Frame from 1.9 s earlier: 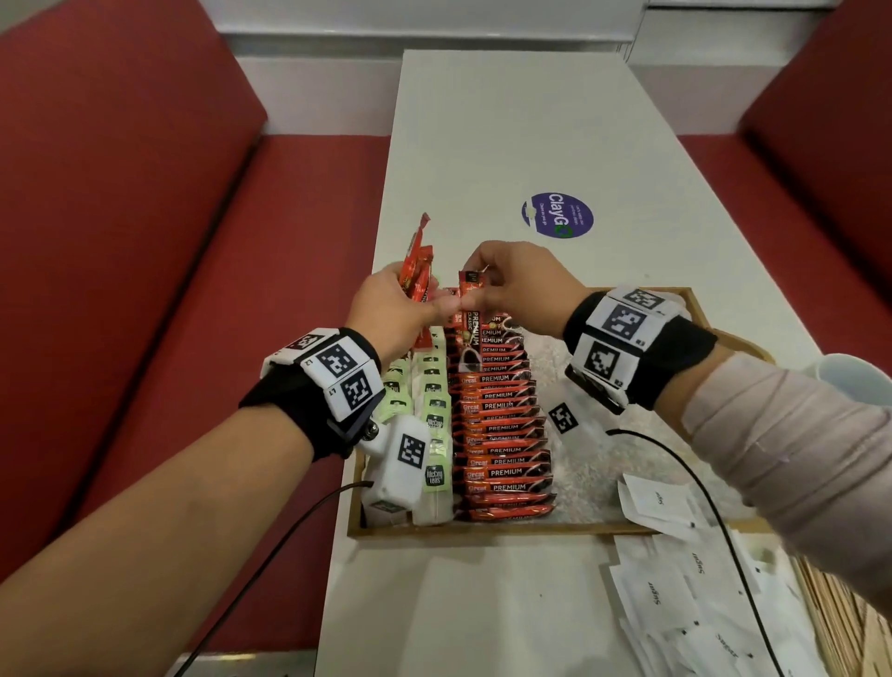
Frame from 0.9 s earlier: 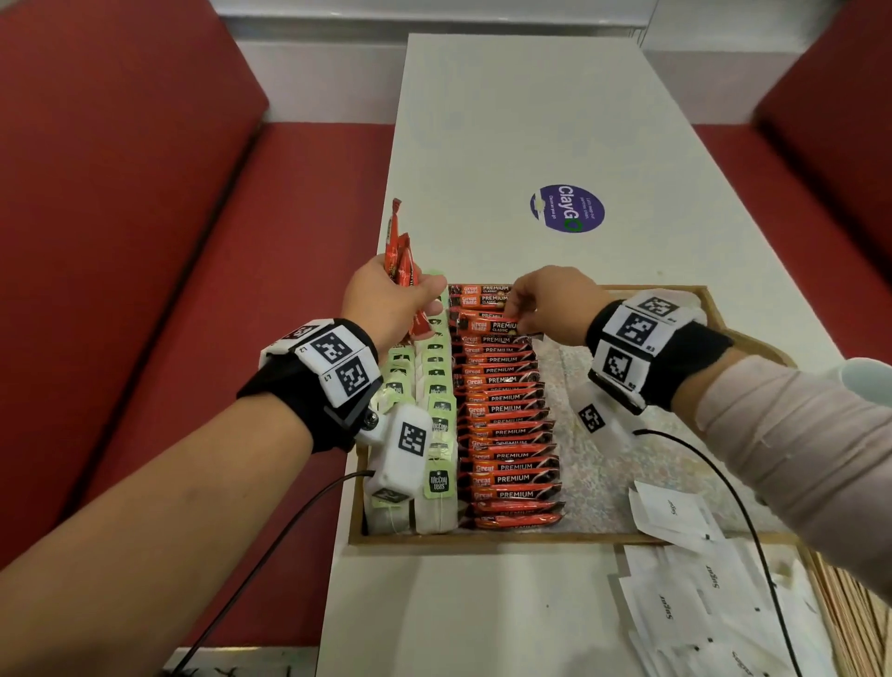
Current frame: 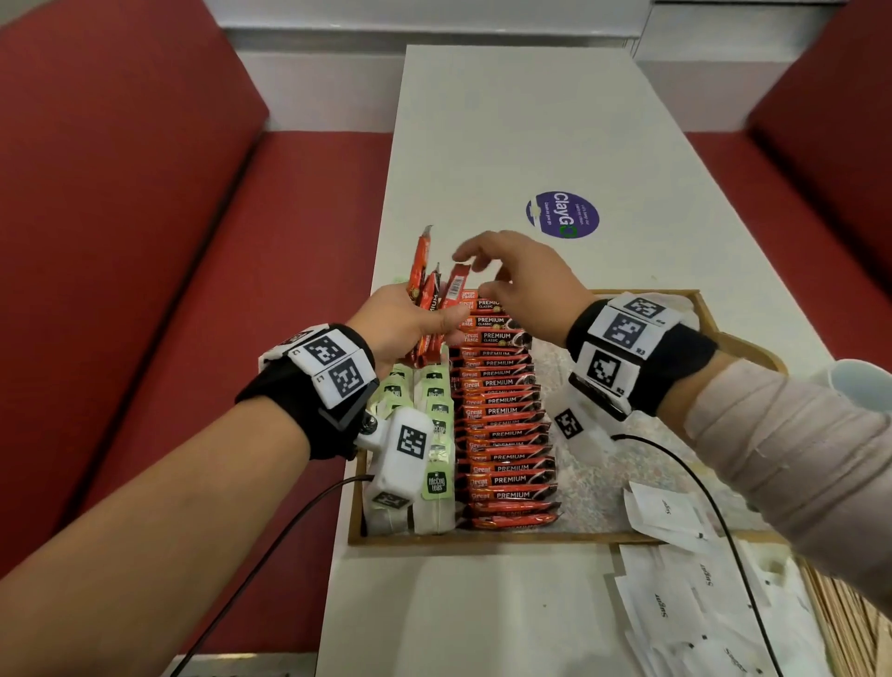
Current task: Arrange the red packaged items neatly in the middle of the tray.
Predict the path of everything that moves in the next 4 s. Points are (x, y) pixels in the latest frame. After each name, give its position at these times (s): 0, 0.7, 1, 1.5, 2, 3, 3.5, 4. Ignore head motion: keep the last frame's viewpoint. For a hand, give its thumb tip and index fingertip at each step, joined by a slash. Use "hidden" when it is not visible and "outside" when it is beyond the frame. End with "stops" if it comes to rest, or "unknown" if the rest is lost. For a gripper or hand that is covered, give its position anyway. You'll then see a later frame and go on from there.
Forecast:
red coffee sachet: (452, 293) (476, 314) (483, 270) (487, 267) (489, 342) stops
red coffee sachet: hidden hidden hidden hidden hidden (435, 329) (483, 329) (495, 350)
red coffee sachet: (420, 268) (424, 271) (410, 250) (414, 260) (382, 265) (424, 267) (427, 273) (399, 262)
left hand: (471, 308)/(464, 300) (467, 323)/(452, 301) (464, 288)/(443, 270) (474, 289)/(464, 284) (435, 270)/(407, 278) (451, 261)/(456, 308) (479, 337)/(434, 310) (442, 284)/(418, 290)
right hand: (477, 288)/(455, 260) (487, 299)/(494, 311) (467, 304)/(481, 300) (473, 310)/(481, 298) (525, 342)/(516, 336) (454, 285)/(451, 267) (483, 314)/(481, 312) (530, 343)/(533, 343)

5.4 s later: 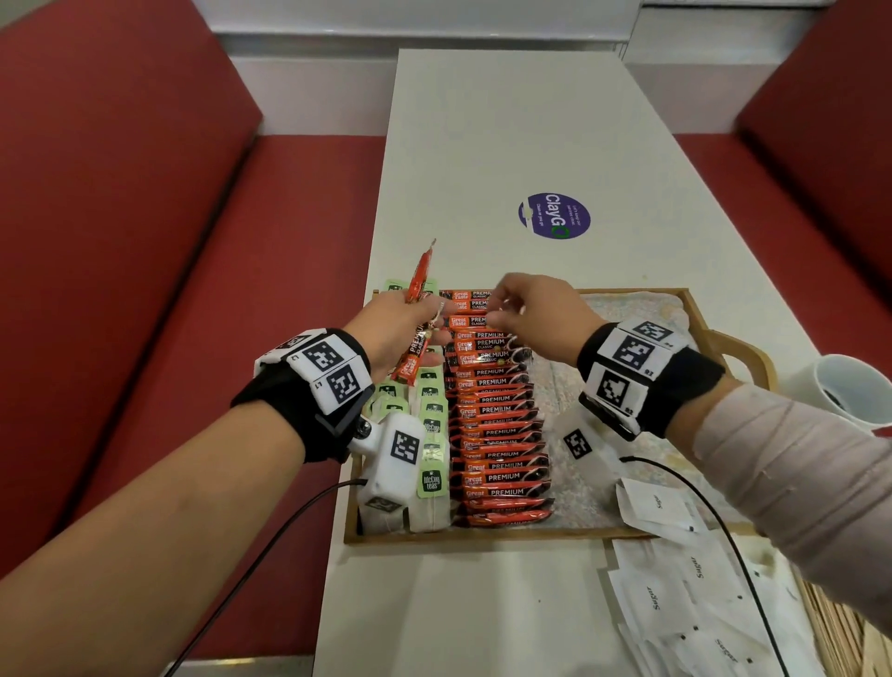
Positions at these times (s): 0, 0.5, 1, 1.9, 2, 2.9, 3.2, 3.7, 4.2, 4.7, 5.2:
red coffee sachet: (417, 349) (445, 337) (498, 305) (493, 374) stops
red coffee sachet: (420, 279) (412, 263) (448, 294) (438, 290) (439, 290) (488, 308) (484, 323) (484, 308) (492, 347) (495, 390) (493, 392)
left hand: (442, 296)/(457, 306) (456, 283)/(466, 278) (474, 332)/(486, 320) (451, 302)/(449, 332) (453, 304)/(440, 331) (473, 336)/(477, 337) (454, 318)/(458, 316) (504, 331)/(490, 305) (464, 336)/(461, 336) (463, 379)/(455, 376) (465, 379)/(440, 366)
right hand: (484, 314)/(491, 311) (440, 324)/(458, 342) (489, 304)/(498, 300) (520, 362)/(528, 365) (519, 363)/(527, 366) (497, 305)/(494, 304) (510, 313)/(510, 322) (478, 304)/(501, 296) (524, 348)/(517, 352) (530, 385)/(540, 384) (525, 380)/(541, 375)

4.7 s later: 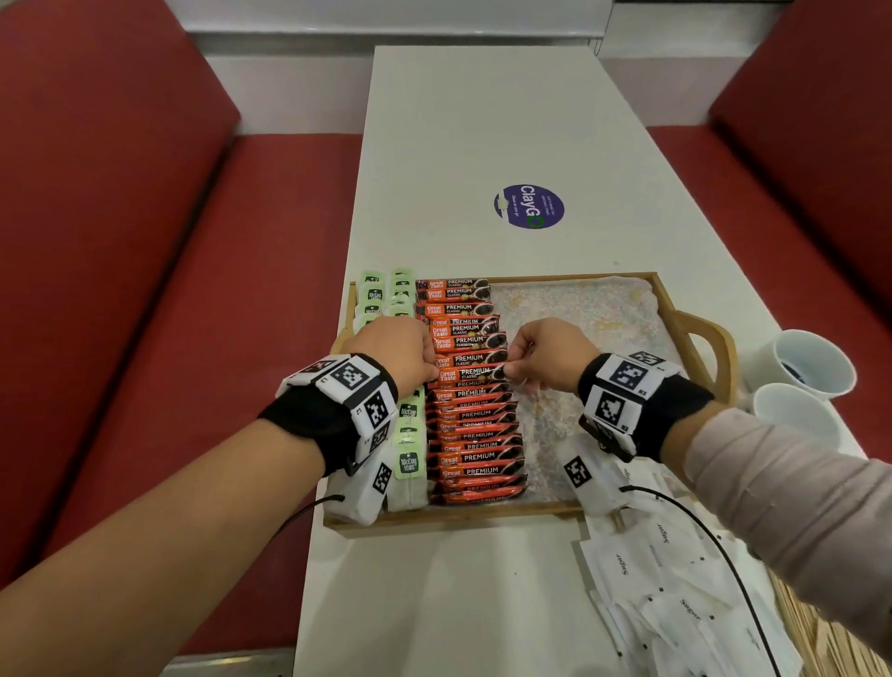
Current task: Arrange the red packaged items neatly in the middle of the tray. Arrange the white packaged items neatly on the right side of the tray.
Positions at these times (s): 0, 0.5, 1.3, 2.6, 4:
stack of white sugar packets: hidden hidden hidden (655, 543) (625, 489)
left hand: (438, 364)/(430, 361) (441, 364)/(416, 353) (579, 448)/(551, 424) (630, 458)/(636, 429) (579, 497)/(598, 467)
right hand: (504, 369)/(513, 367) (500, 364)/(514, 358) (607, 448)/(625, 444) (680, 529)/(706, 483) (625, 508)/(667, 484)

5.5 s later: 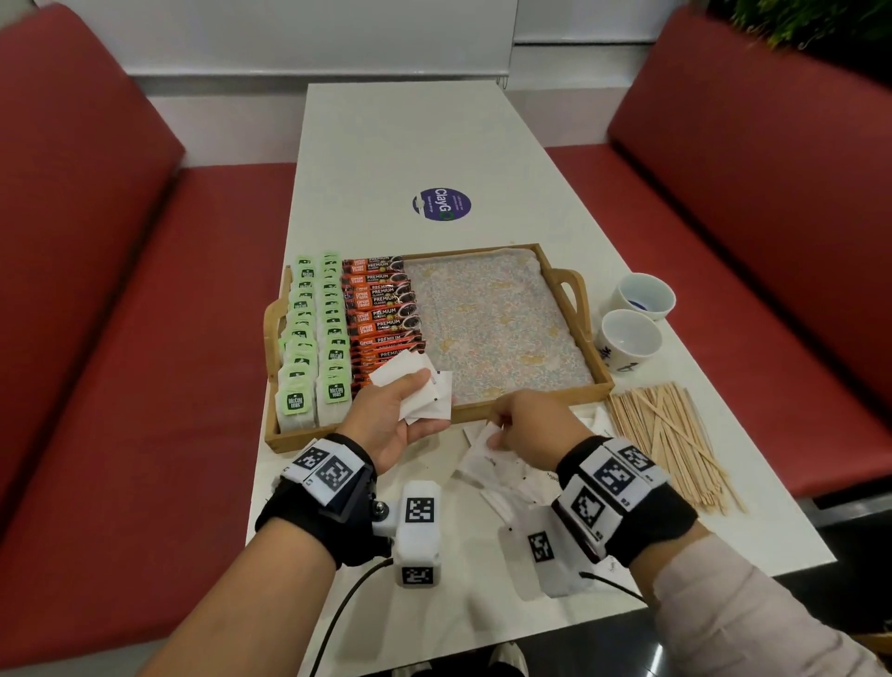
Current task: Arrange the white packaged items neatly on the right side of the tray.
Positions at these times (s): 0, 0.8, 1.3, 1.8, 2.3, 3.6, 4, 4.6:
stack of white sugar packets: (414, 387) (398, 319) (365, 266) (361, 259) (362, 268) (358, 258) (357, 262) (368, 261)
white sugar packet: hidden (450, 327) (439, 250) (416, 263) (417, 264) (412, 242) stops
left hand: (428, 372)/(430, 367) (433, 328)/(427, 306) (389, 265)/(377, 249) (384, 258)/(370, 242) (384, 265)/(374, 254) (371, 249)/(366, 238) (370, 251)/(365, 242) (375, 258)/(376, 248)
right hand: (487, 438)/(491, 433) (462, 333)/(464, 332) (453, 261)/(456, 258) (426, 271)/(434, 265) (426, 266)/(437, 271) (455, 255)/(454, 251) (454, 263)/(458, 259) (446, 244)/(456, 244)

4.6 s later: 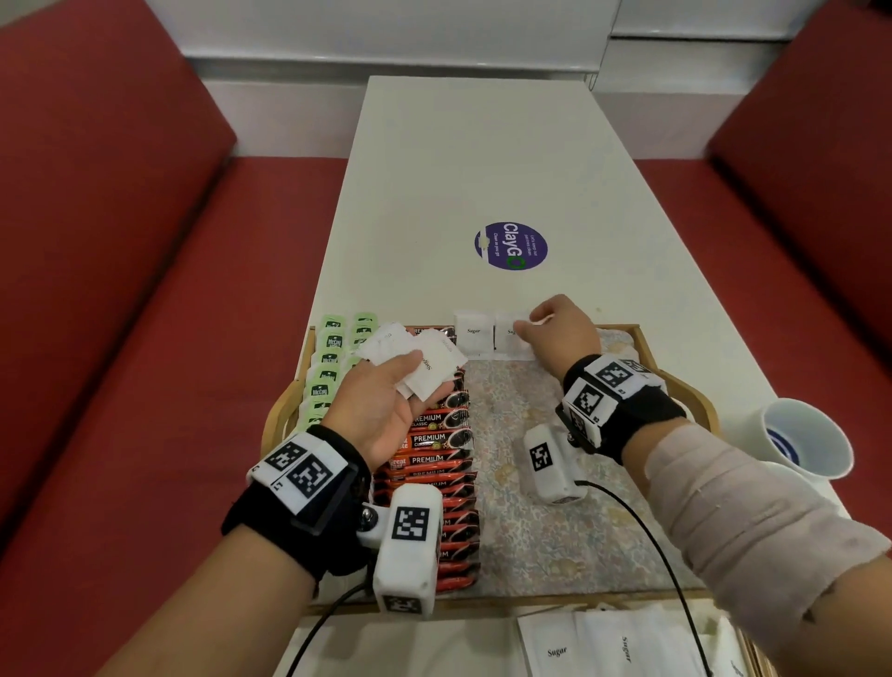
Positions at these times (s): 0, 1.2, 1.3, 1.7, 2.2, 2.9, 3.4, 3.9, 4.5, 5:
stack of white sugar packets: (411, 357) (395, 345) (394, 345) (399, 350) (417, 355) (407, 346) (412, 343) (416, 345) (422, 343) (405, 312)
left hand: (422, 352)/(425, 336) (429, 336)/(413, 321) (430, 339)/(414, 322) (432, 344)/(416, 326) (426, 351)/(432, 335) (416, 343)/(419, 319) (425, 340)/(428, 316) (429, 343)/(424, 319) (448, 340)/(442, 323) (436, 325)/(421, 302)
right hand: (517, 320)/(530, 322) (488, 349)/(489, 348) (487, 349)/(493, 344) (478, 350)/(493, 343) (473, 311)/(479, 318) (531, 348)/(540, 346) (524, 354)/(538, 345) (490, 364)/(500, 367) (460, 332)/(465, 339) (465, 352)/(473, 345)

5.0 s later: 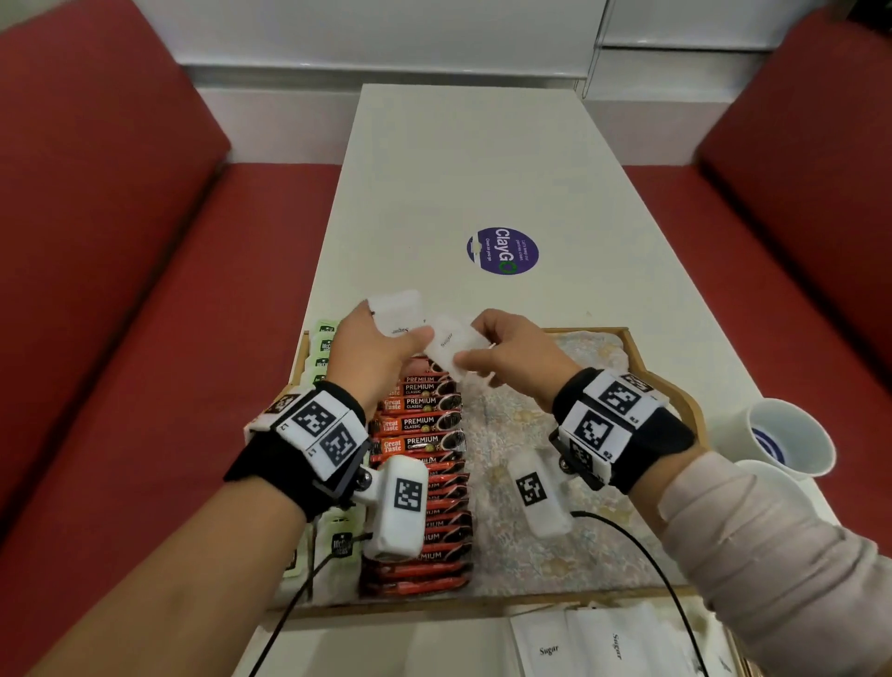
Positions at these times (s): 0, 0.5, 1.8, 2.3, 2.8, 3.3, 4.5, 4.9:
white sugar packet: (454, 343) (488, 347) hidden (469, 355) stops
white sugar packet: hidden hidden (460, 351) (513, 343) (509, 351) (505, 341) stops
left hand: (427, 328)/(413, 306) (399, 313)/(397, 308) (458, 342)/(453, 310) (454, 308)/(456, 281) (450, 326)/(460, 311) (446, 335)/(459, 323) outside outside
right hand: (456, 355)/(464, 348) (505, 345)/(519, 344) (468, 327)/(459, 320) (528, 353)/(544, 357) (514, 362)/(531, 370) (495, 381)/(497, 384) outside outside

